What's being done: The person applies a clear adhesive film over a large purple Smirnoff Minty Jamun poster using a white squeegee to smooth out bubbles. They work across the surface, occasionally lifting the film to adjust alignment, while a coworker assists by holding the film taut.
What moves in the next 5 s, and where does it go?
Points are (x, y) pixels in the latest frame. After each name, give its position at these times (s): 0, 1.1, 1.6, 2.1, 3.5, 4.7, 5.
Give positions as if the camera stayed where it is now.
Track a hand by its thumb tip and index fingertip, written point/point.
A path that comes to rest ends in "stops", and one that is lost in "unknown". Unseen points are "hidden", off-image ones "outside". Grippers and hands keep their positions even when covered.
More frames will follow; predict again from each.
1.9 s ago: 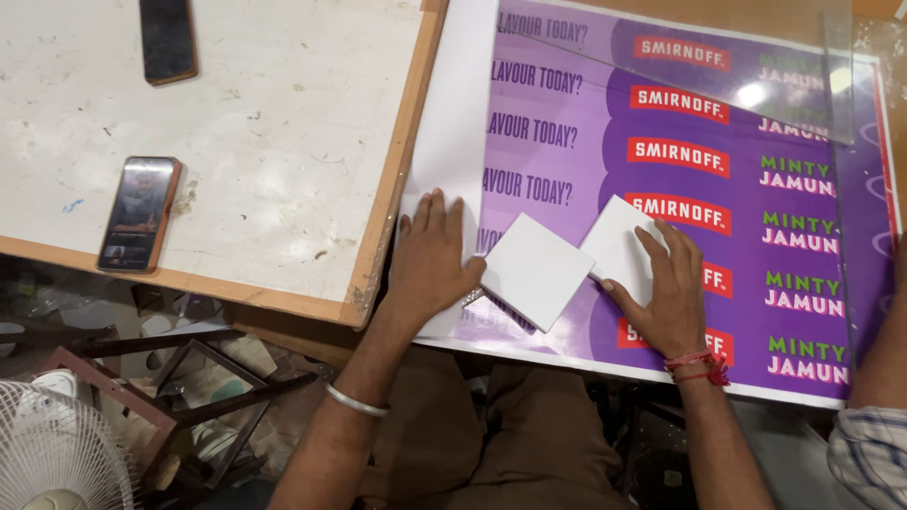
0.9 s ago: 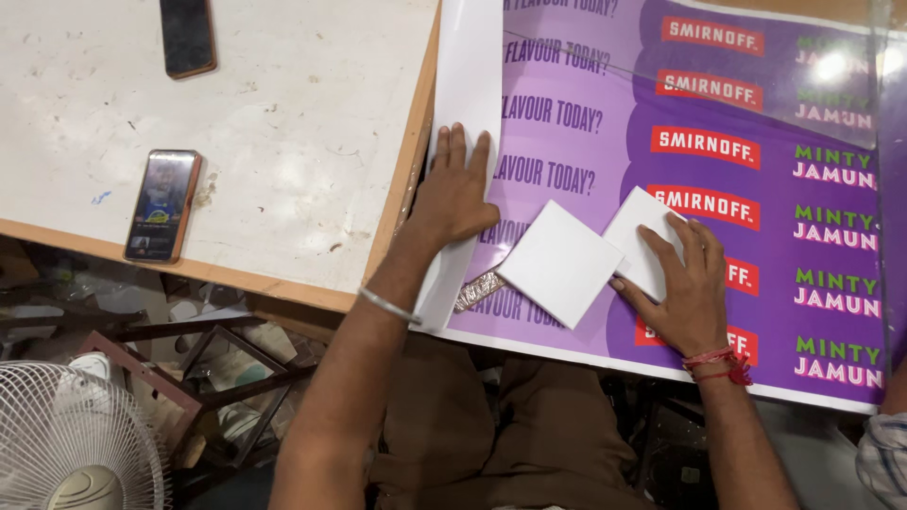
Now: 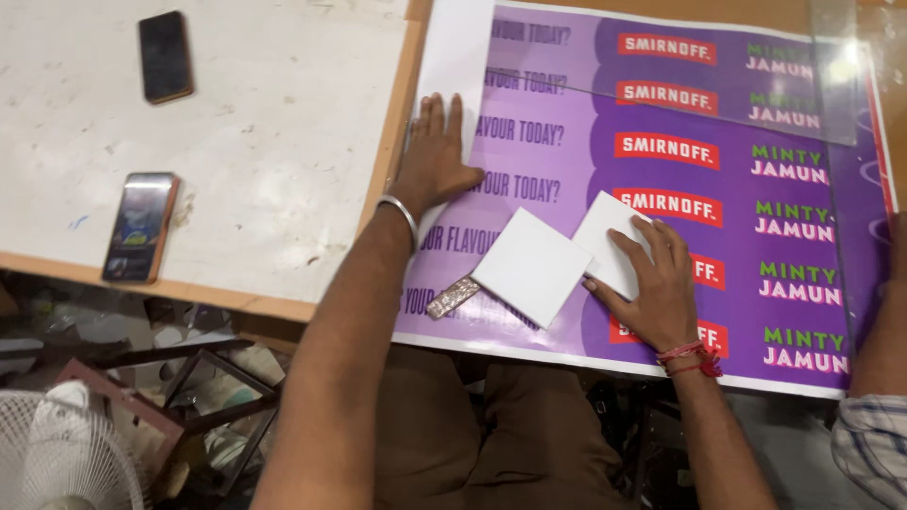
purple Smirnoff poster: (645, 191) (637, 183) (645, 194) (653, 191) (671, 187) (654, 186) (654, 186)
white square block: (531, 266) (548, 272) (560, 277) stops
white square block: (614, 245) (628, 226) (641, 244) (653, 241) (649, 235) (627, 232) (626, 232)
left hand: (479, 176)/(450, 96) (494, 232)/(456, 175) (447, 163)/(415, 168) (491, 182)/(450, 160) (517, 299)/(492, 253) (546, 308)/(523, 247) (545, 308)/(522, 246)
right hand: (588, 285)/(614, 235) (601, 269)/(626, 220) (616, 283)/(640, 234) (631, 282)/(656, 233) (626, 272)/(649, 220) (607, 275)/(623, 220) (607, 276)/(622, 221)

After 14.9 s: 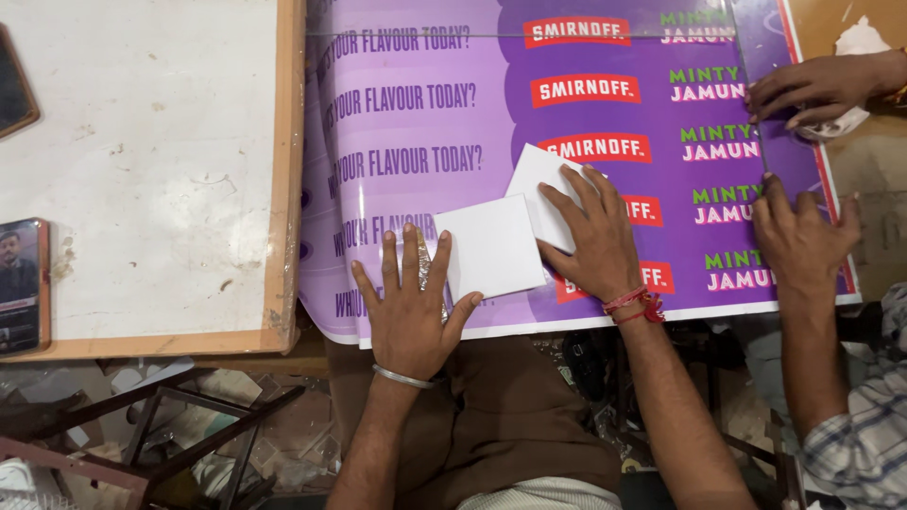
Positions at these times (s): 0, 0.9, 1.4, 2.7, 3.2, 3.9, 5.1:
white square block: (548, 195) (553, 194) (553, 192) (567, 193) stops
left hand: (478, 294)/(442, 236) (481, 289)/(444, 233) (482, 290)/(445, 233) (498, 287)/(462, 231) stops
right hand: (535, 243)/(544, 186) (538, 240)/(546, 184) (538, 240)/(547, 184) (549, 239)/(561, 181) stops

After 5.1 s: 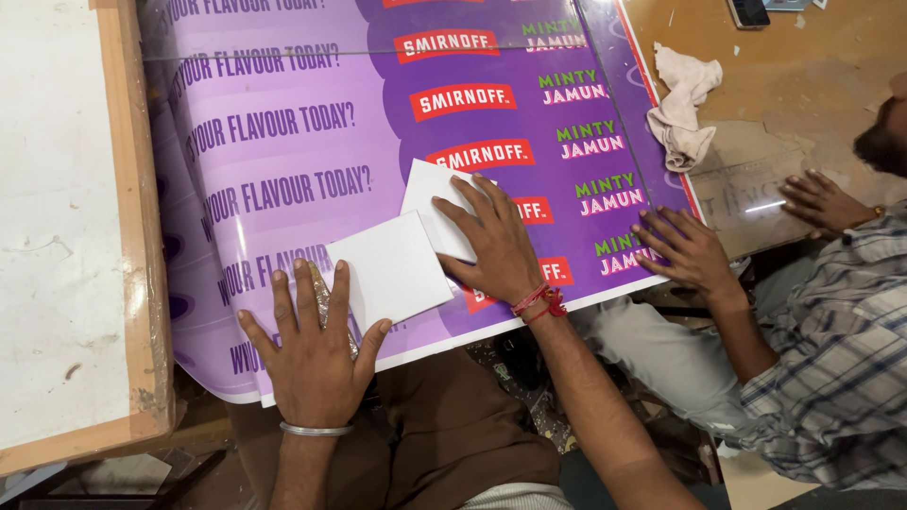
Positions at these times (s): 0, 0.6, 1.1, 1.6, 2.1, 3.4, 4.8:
white square block: (446, 210) (445, 209) (444, 210) (419, 215) (419, 222) (422, 224) (426, 219)
right hand: (440, 260)/(439, 201) (438, 259)/(437, 201) (438, 259)/(436, 201) (425, 267)/(410, 210) (433, 276)/(411, 216) (437, 273)/(417, 216) (437, 273)/(421, 214)

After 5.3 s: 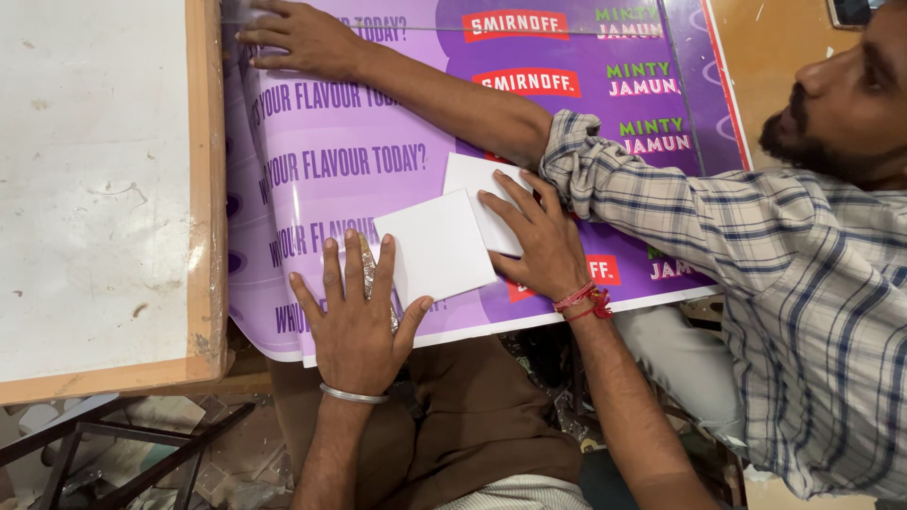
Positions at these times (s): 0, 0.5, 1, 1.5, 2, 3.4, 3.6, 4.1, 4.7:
purple Smirnoff poster: (496, 136) (496, 136) (504, 135) (522, 123) (512, 129) (496, 129) stops
white square block: (434, 248) (434, 248) (434, 248) (434, 248) (434, 248) (442, 204) (439, 204) (443, 203) (426, 197)
left hand: (429, 301)/(383, 244) (405, 290)/(368, 239) outside outside outside (470, 177)/(455, 140) (465, 175)/(449, 136) (465, 168)/(453, 137) (426, 157)/(417, 133)
right hand: (491, 255)/(483, 197) (479, 254)/(474, 196) (489, 232)/(504, 165) (522, 201)/(536, 139) (508, 197)/(524, 135) outside outside (765, 226)/(760, 229) (581, 270)/(600, 287)

